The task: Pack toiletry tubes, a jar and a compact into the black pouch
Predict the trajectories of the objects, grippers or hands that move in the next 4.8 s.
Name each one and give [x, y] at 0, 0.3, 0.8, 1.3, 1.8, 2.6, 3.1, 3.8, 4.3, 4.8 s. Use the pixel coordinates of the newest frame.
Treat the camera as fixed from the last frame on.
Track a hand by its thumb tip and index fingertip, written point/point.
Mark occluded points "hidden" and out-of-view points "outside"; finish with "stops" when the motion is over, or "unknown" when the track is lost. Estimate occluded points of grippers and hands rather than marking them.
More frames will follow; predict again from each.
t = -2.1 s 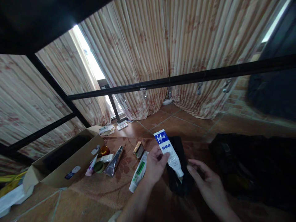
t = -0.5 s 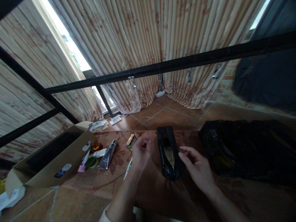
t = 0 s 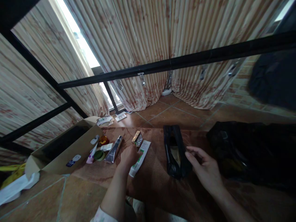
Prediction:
green and white toothpaste tube: [140, 158] [140, 157] [148, 157] [159, 162] stops
glittery square compact: [137, 139] [137, 139] [137, 139] [137, 139] [141, 140] [152, 141] stops
left hand: [141, 153]/[137, 152] [143, 160]/[139, 155] [149, 155]/[147, 155] [147, 142]/[148, 141] [139, 140]/[138, 139] [148, 135]/[151, 136] [152, 143]/[145, 132] [153, 144]/[145, 130] [154, 142]/[152, 136] [153, 142]/[150, 136]

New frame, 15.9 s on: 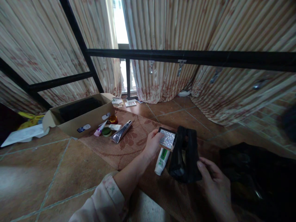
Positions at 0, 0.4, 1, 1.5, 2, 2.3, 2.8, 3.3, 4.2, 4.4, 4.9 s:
left hand: [164, 136]/[164, 135] [164, 136]/[164, 135] [169, 135]/[166, 134] [172, 137]/[166, 134] [171, 139]/[167, 134] [171, 140]/[167, 135] [168, 141]/[166, 134] [166, 141]/[166, 134] [165, 135]/[164, 134] [162, 139]/[161, 134] [166, 141]/[165, 132]

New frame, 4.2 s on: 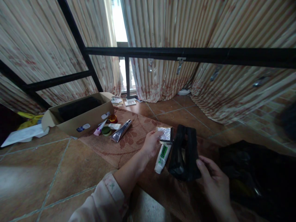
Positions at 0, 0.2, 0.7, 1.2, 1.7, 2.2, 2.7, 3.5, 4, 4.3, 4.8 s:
glittery square compact: [165, 134] [164, 134] [166, 135] [167, 135] [166, 132] [178, 141] [177, 144] [177, 147] stops
left hand: [165, 134]/[163, 133] [162, 138]/[161, 133] [165, 139]/[165, 131] [165, 139]/[164, 129] [165, 135]/[165, 130] [187, 140]/[183, 130] [194, 149]/[196, 143] [162, 143]/[161, 140] [165, 151]/[161, 143] [165, 152]/[163, 145] [165, 154]/[163, 146]
right hand: [198, 161]/[197, 157] [197, 160]/[197, 157] [197, 161]/[197, 157] [198, 161]/[197, 157] [198, 160]/[196, 156] [202, 160]/[199, 154] [207, 161]/[202, 153] [203, 159]/[200, 154] [201, 158]/[197, 154] stops

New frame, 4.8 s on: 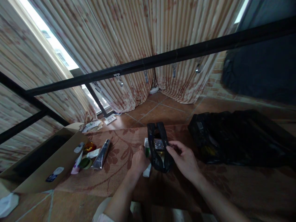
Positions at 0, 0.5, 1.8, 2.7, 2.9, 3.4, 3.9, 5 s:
green and white toothpaste tube: [148, 157] [147, 157] [137, 148] [159, 142] [158, 142] [156, 138] [159, 135] [161, 141]
left hand: [149, 157]/[145, 150] [149, 157]/[145, 151] [141, 142]/[142, 143] [159, 138]/[160, 137] [158, 138]/[159, 136] [156, 135]/[157, 133] [158, 131]/[159, 129] [161, 137]/[161, 135]
right hand: [168, 147]/[167, 145] [168, 148]/[168, 146] [169, 147]/[168, 143] [174, 148]/[169, 141] [174, 148]/[169, 141] [173, 147]/[168, 141] [174, 147]/[171, 141] [176, 147]/[171, 142]

